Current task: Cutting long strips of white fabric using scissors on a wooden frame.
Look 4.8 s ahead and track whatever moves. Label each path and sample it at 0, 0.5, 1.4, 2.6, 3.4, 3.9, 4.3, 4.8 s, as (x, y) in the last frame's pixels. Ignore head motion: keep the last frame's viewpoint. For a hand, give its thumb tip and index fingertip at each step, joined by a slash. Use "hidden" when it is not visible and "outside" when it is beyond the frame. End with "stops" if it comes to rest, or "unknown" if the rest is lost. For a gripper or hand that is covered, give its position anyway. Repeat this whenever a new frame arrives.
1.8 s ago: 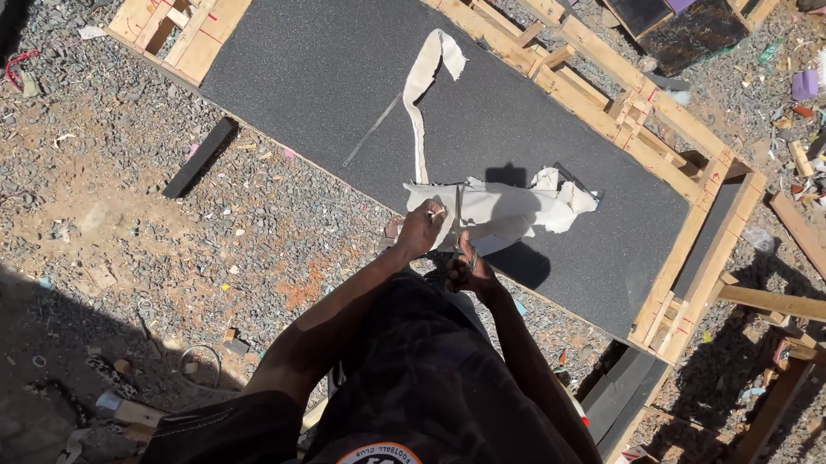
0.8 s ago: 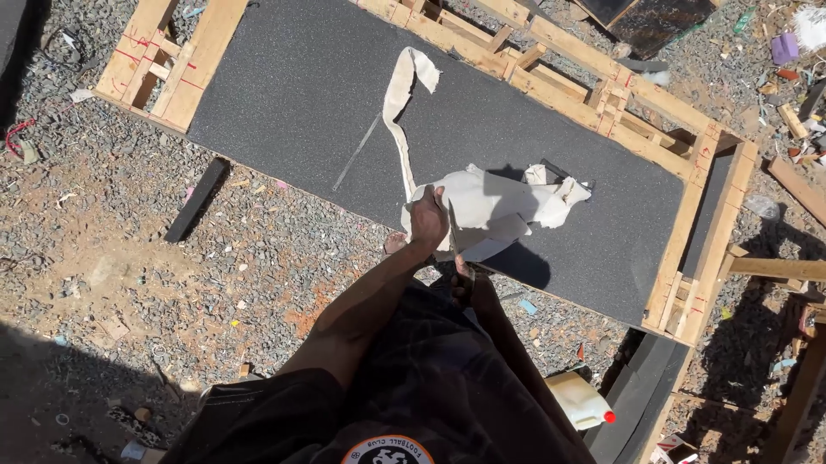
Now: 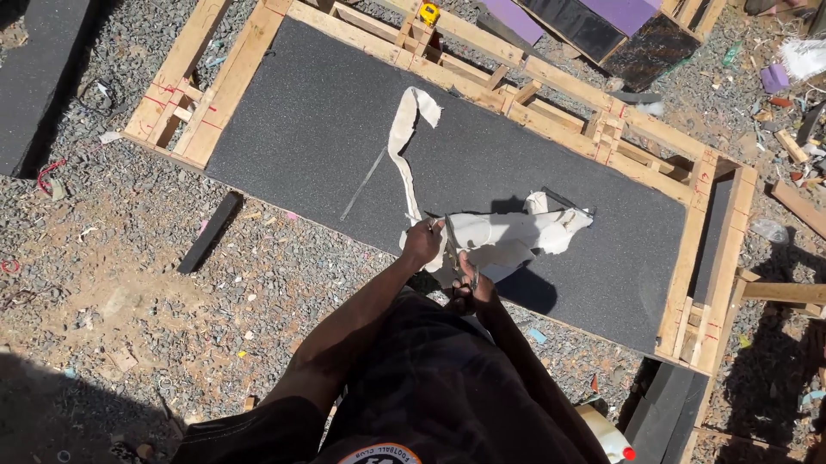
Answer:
large metal scissors: (456, 254) (455, 244) (459, 255) (442, 252) (456, 229) (471, 210) (471, 204) (479, 188)
large piece of white fabric: (501, 237) (501, 238) (490, 239) (486, 238) (487, 228) (502, 228) (510, 225) (513, 226)
left hand: (443, 222)/(438, 236) (441, 225)/(436, 239) (445, 206)/(447, 243) (425, 210)/(420, 216) (429, 193)/(432, 213) (457, 187)/(453, 216) (450, 181)/(445, 212) (457, 181)/(445, 211)
right hand: (463, 244)/(452, 281) (460, 236)/(452, 270) (463, 274)/(463, 301) (447, 262)/(447, 285) (457, 240)/(453, 269) (478, 225)/(457, 254) (477, 220)/(458, 246) (484, 207)/(465, 234)

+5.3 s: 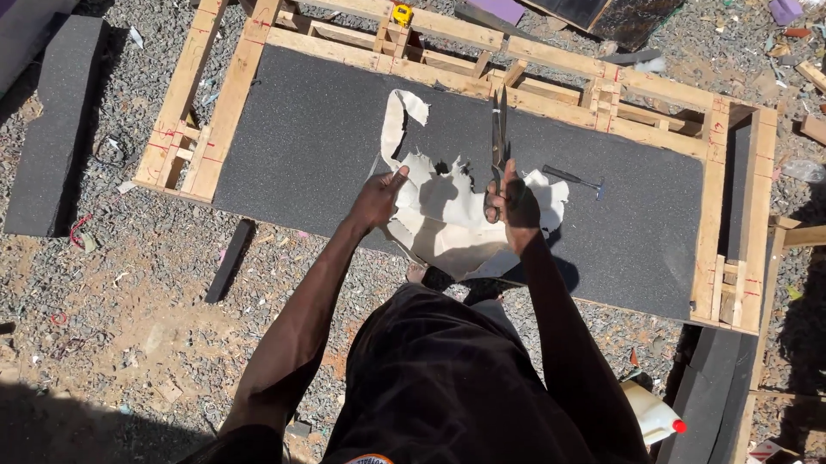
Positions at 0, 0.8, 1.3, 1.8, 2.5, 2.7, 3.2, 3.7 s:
large metal scissors: (498, 148) (502, 291) (554, 382) (563, 270) (687, 211) (753, 186) (737, 238) (605, 296)
large piece of white fabric: (458, 222) (461, 221) (458, 220) (507, 198) (578, 225) (605, 221) (613, 222) (579, 246)
long white fabric strip: hidden (364, 181) (385, 176) stops
left hand: (402, 166)/(401, 195) (399, 219)/(396, 225) (460, 254)/(459, 259) (516, 259)/(521, 244) (539, 223)/(539, 202) (566, 168)/(575, 148) (540, 226)/(559, 218) (529, 294)/(527, 295)
right hand: (512, 153)/(487, 187) (510, 303)/(500, 331) (568, 401)/(544, 420) (538, 281)/(536, 286) (645, 210)/(634, 216) (699, 187)/(690, 192) (664, 241)/(666, 248) (572, 325)/(576, 331)

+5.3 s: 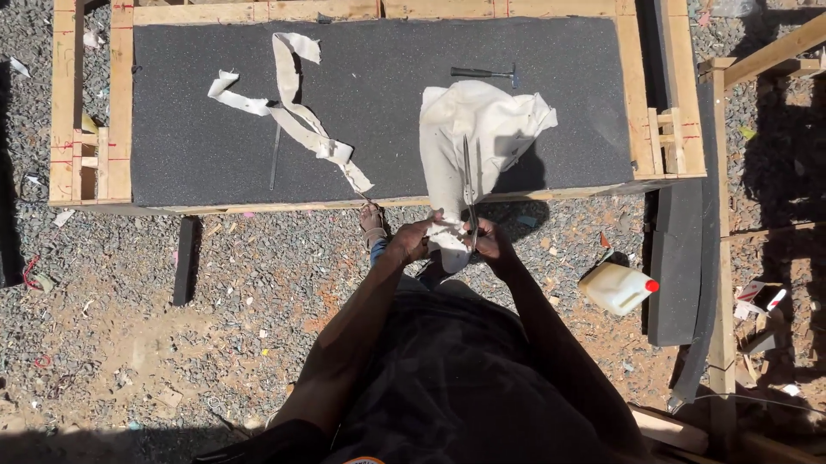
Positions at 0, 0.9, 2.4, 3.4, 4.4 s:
large metal scissors: (470, 193) (471, 260) (428, 230) (437, 239) (426, 213)
large piece of white fabric: (475, 139) (466, 144) (458, 150) (459, 161) (460, 153)
left hand: (436, 207)/(440, 215) (425, 222)/(415, 213) (414, 222)/(406, 217) (397, 229)/(391, 213) (392, 229)/(386, 214)
right hand: (458, 241)/(461, 230) (495, 277)/(471, 319) (432, 244)/(437, 265) (420, 218)/(418, 235) (425, 207)/(426, 218)

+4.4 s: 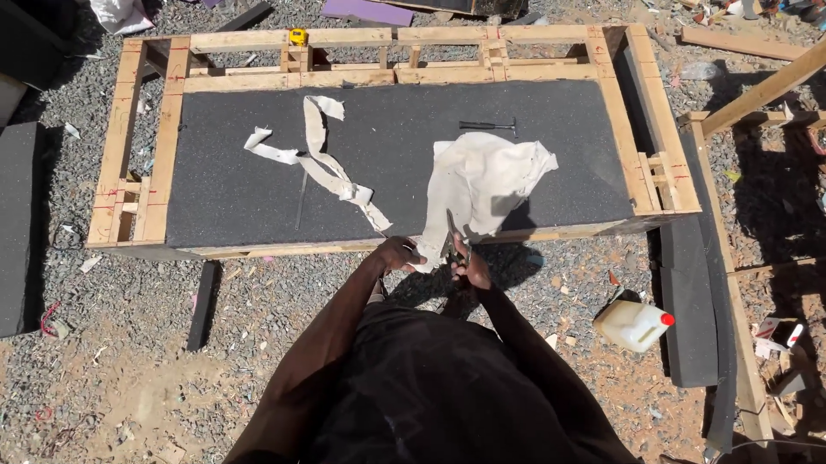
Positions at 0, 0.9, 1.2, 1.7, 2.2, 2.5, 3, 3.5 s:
large metal scissors: (454, 238) (444, 229) (448, 222) (433, 206) (429, 189) (430, 178) (435, 182) (430, 174)
large piece of white fabric: (483, 184) (478, 185) (477, 174) (452, 150) (452, 147) (447, 138) (441, 137) (442, 134)
left hand: (422, 255)/(414, 243) (405, 252)/(410, 253) (407, 258)/(409, 245) (386, 247)/(389, 237) (372, 239)/(376, 227) (370, 227)/(368, 218) (360, 241)/(361, 231) (356, 247)/(358, 238)
right hand: (455, 230)/(453, 245) (436, 226)/(440, 258) (437, 215)/(437, 237) (427, 204)/(426, 234) (423, 184)/(423, 219) (422, 178)/(424, 205) (428, 183)/(432, 212) (421, 165)/(426, 195)

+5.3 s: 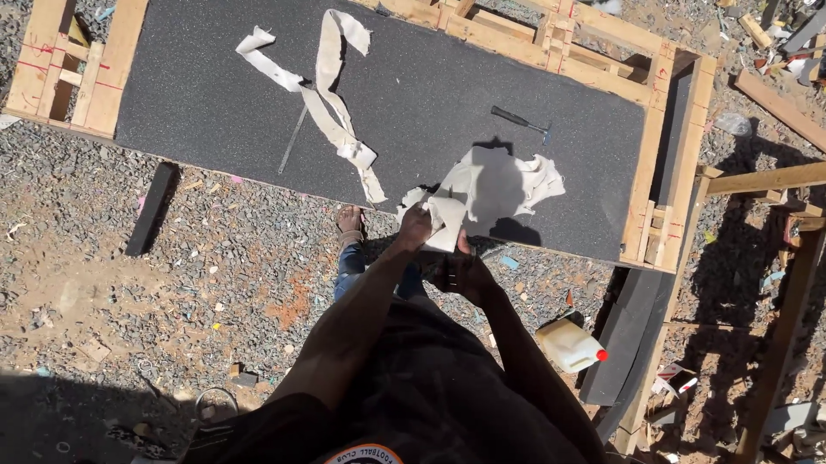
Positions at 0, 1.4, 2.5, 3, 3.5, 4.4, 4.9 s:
large metal scissors: (461, 235) (439, 217) (450, 218) (440, 212) (403, 222) (422, 161) (384, 216)
large piece of white fabric: (488, 189) (477, 191) (464, 190) (468, 187) (436, 194) (431, 120) (405, 148)
left hand: (432, 210)/(431, 209) (407, 216)/(410, 220) (426, 194)/(429, 224) (432, 170)/(426, 175) (388, 175)/(385, 154) (414, 106)/(409, 86) (388, 195)/(374, 197)
right hand: (455, 240)/(437, 261) (437, 227)/(429, 245) (458, 226)/(452, 247) (441, 231)/(434, 250) (404, 235)/(399, 262) (435, 185)/(416, 213) (394, 240)/(390, 264)

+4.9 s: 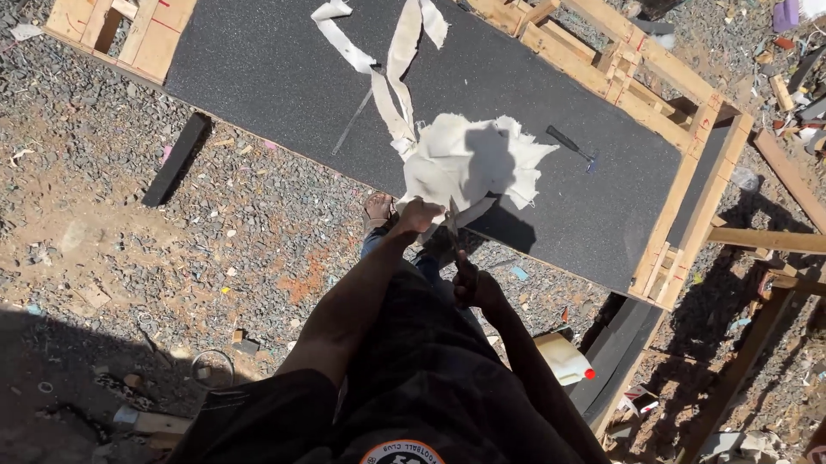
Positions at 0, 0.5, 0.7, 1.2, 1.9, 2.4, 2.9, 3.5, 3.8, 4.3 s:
large metal scissors: (456, 235) (447, 219) (446, 219) (446, 206) (466, 213) (460, 235) (422, 215) (421, 202) (422, 187) (423, 181)
large piece of white fabric: (472, 162) (472, 168) (473, 166) (478, 172) (473, 182) (488, 176) (462, 190) (463, 189) (470, 190) (470, 183)
left hand: (448, 207)/(428, 203) (451, 223)/(439, 219) (442, 207)/(419, 190) (436, 204)/(412, 172) (421, 177)/(421, 184) (426, 161)/(417, 161) (394, 161)/(385, 159) (399, 156)/(383, 152) (409, 158)/(390, 152) (405, 149)/(387, 143)
right hand: (463, 261)/(454, 283) (454, 224)/(449, 255) (450, 223)/(454, 250) (452, 210)/(448, 232) (476, 235)/(469, 266) (445, 277)/(457, 293) (435, 229)/(428, 260) (432, 212)/(430, 245) (442, 196)/(425, 236) (438, 195)/(428, 231)

